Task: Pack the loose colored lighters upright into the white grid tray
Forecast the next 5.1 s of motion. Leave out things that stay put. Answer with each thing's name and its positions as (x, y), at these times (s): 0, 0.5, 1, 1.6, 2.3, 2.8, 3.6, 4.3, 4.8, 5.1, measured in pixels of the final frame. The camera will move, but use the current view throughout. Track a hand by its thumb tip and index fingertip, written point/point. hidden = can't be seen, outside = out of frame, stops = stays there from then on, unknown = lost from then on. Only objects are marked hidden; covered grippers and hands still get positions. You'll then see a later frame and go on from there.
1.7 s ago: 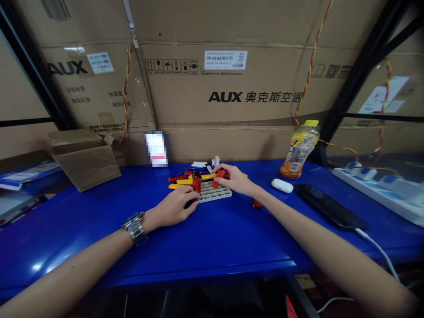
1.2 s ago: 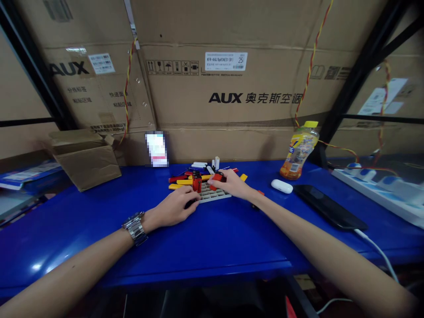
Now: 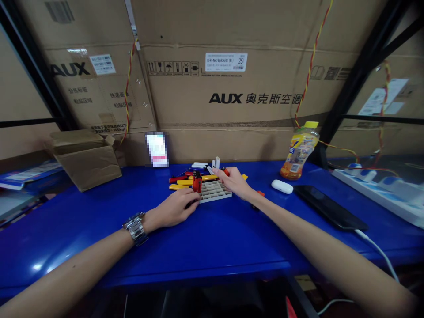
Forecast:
red lighter: (226, 172) (209, 189) (200, 186) stops
red lighter: (260, 194) (260, 194) (260, 194) (260, 194) (260, 194) (269, 202) (220, 185) (223, 167) (229, 172) (228, 170)
right hand: (213, 168)/(222, 179) (201, 185)/(205, 184) (202, 181)/(200, 182) (203, 182)/(200, 177) (207, 178)/(202, 173) (266, 202)/(250, 197) (221, 188)/(221, 182) (221, 170)/(221, 172) (230, 159)/(229, 173) (226, 157)/(223, 171)

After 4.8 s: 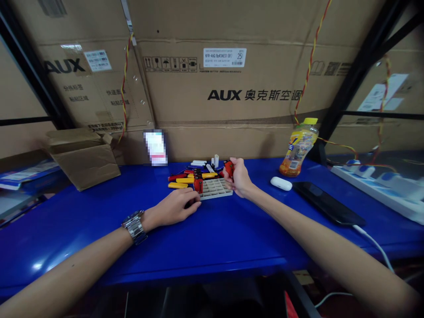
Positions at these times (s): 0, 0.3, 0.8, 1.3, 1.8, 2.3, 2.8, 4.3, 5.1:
red lighter: (229, 170) (227, 167) (206, 185) (199, 187) stops
yellow lighter: (241, 177) (241, 177) (241, 177) (241, 177) (241, 177) (243, 180) (228, 159) (218, 163) (205, 175)
right hand: (229, 156)/(228, 171) (225, 155)/(222, 168) (205, 177)/(209, 183) (204, 184)/(201, 177) (235, 171)/(225, 169) (250, 184)/(242, 178) (230, 166)/(228, 165) (214, 162)/(215, 167) (213, 169)/(208, 165)

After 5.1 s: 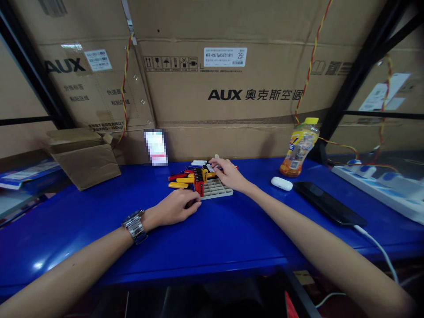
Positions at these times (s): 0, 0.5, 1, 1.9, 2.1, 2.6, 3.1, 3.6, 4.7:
yellow lighter: (211, 175) (215, 167) (218, 176) (229, 163) (229, 163) (204, 173) (205, 177) stops
yellow lighter: (177, 185) (177, 185) (177, 185) (177, 185) (177, 185) (177, 185) (178, 184) (180, 186) (227, 162)
left hand: (201, 203)/(198, 208) (200, 203)/(198, 207) (200, 203)/(198, 208) (201, 204)/(198, 207) (200, 203)/(199, 207) (200, 203)/(198, 206) (179, 183)/(182, 181) (178, 186)/(181, 186) (187, 189)/(191, 185)
right hand: (213, 169)/(208, 164) (214, 168)/(213, 167) (218, 174)/(214, 170) (219, 161)/(227, 169) (218, 163)/(226, 170) (210, 165)/(210, 171) (207, 174)/(205, 172) (212, 172)/(208, 165) (221, 161)/(227, 161)

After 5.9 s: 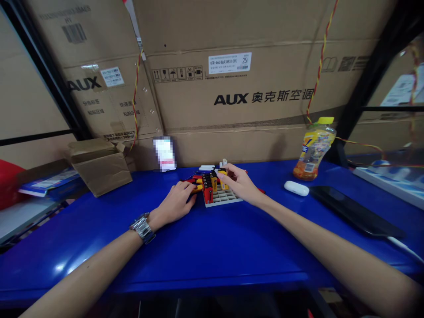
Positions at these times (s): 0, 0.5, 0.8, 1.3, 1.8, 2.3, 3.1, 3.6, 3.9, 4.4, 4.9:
yellow lighter: (223, 179) (215, 185) (215, 185) (215, 185) (215, 185) (215, 185) (215, 185) (215, 185) hidden hidden hidden
yellow lighter: (198, 187) (194, 189) (189, 172) (213, 178) (234, 174) (234, 171) (238, 171) (221, 181) (216, 189) stops
yellow lighter: (199, 182) (199, 182) (199, 182) (199, 182) (199, 182) (199, 182) (199, 182) (198, 187) (197, 186) (200, 166) (241, 163)
left hand: (195, 195)/(197, 191) (190, 192)/(194, 186) (182, 175)/(186, 172) (195, 186)/(195, 174) (201, 193)/(206, 182) (201, 194)/(202, 185) (200, 194)/(200, 187) (195, 193)/(197, 187) (192, 188)/(195, 188) (192, 171)/(193, 171) (191, 176)/(195, 181)
right hand: (218, 174)/(220, 175) (216, 183)/(215, 175) (220, 177)/(217, 169) (212, 182)/(210, 176) (228, 164)/(231, 177) (234, 156)/(229, 171) (238, 158)/(235, 172) (221, 171)/(218, 176) (217, 180)/(214, 177) (215, 173)/(211, 170) (240, 153)/(240, 158)

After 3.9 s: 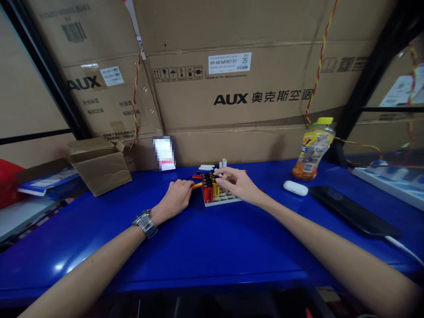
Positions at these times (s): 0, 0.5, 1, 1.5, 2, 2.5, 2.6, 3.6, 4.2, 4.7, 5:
yellow lighter: (197, 185) (200, 165) (240, 163) (242, 171) (235, 172) (216, 192) stops
left hand: (191, 187)/(195, 188) (192, 171)/(193, 170) (191, 175)/(194, 180) (194, 180)/(196, 187) (193, 181)/(195, 187) (184, 184)/(187, 184) (185, 184)/(188, 184) (188, 185)/(190, 186) (189, 185)/(190, 187) (223, 176)/(218, 185) (236, 176)/(229, 181)
right hand: (216, 180)/(214, 177) (215, 173)/(211, 170) (239, 153)/(240, 158) (241, 156)/(238, 170) (232, 158)/(231, 167) (216, 185)/(212, 183) (217, 182)/(213, 180) (230, 167)/(231, 169) (244, 164)/(250, 181) (227, 173)/(243, 184) (224, 173)/(244, 182)

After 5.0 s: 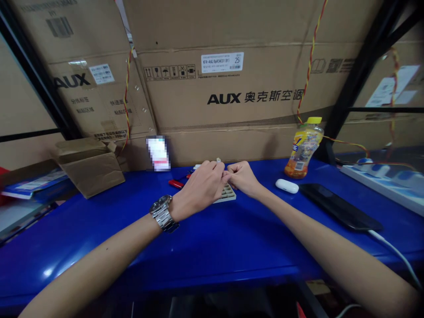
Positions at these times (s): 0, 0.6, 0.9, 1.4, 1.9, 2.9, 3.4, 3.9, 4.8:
white lighter: (217, 164) (217, 164) (217, 164) (217, 161) (222, 161) (224, 169) (225, 169) (222, 172) (215, 177)
left hand: (228, 175)/(222, 180) (221, 171)/(216, 177) (203, 172)/(195, 181) (181, 183)/(182, 188) (182, 183)/(183, 188) (182, 185)/(183, 190) stops
right hand: (216, 173)/(236, 181) (216, 168)/(236, 179) (225, 159)/(232, 170) (217, 163)/(217, 160) (221, 163)/(223, 160) (221, 165)/(217, 160) (217, 167)/(222, 163) unknown

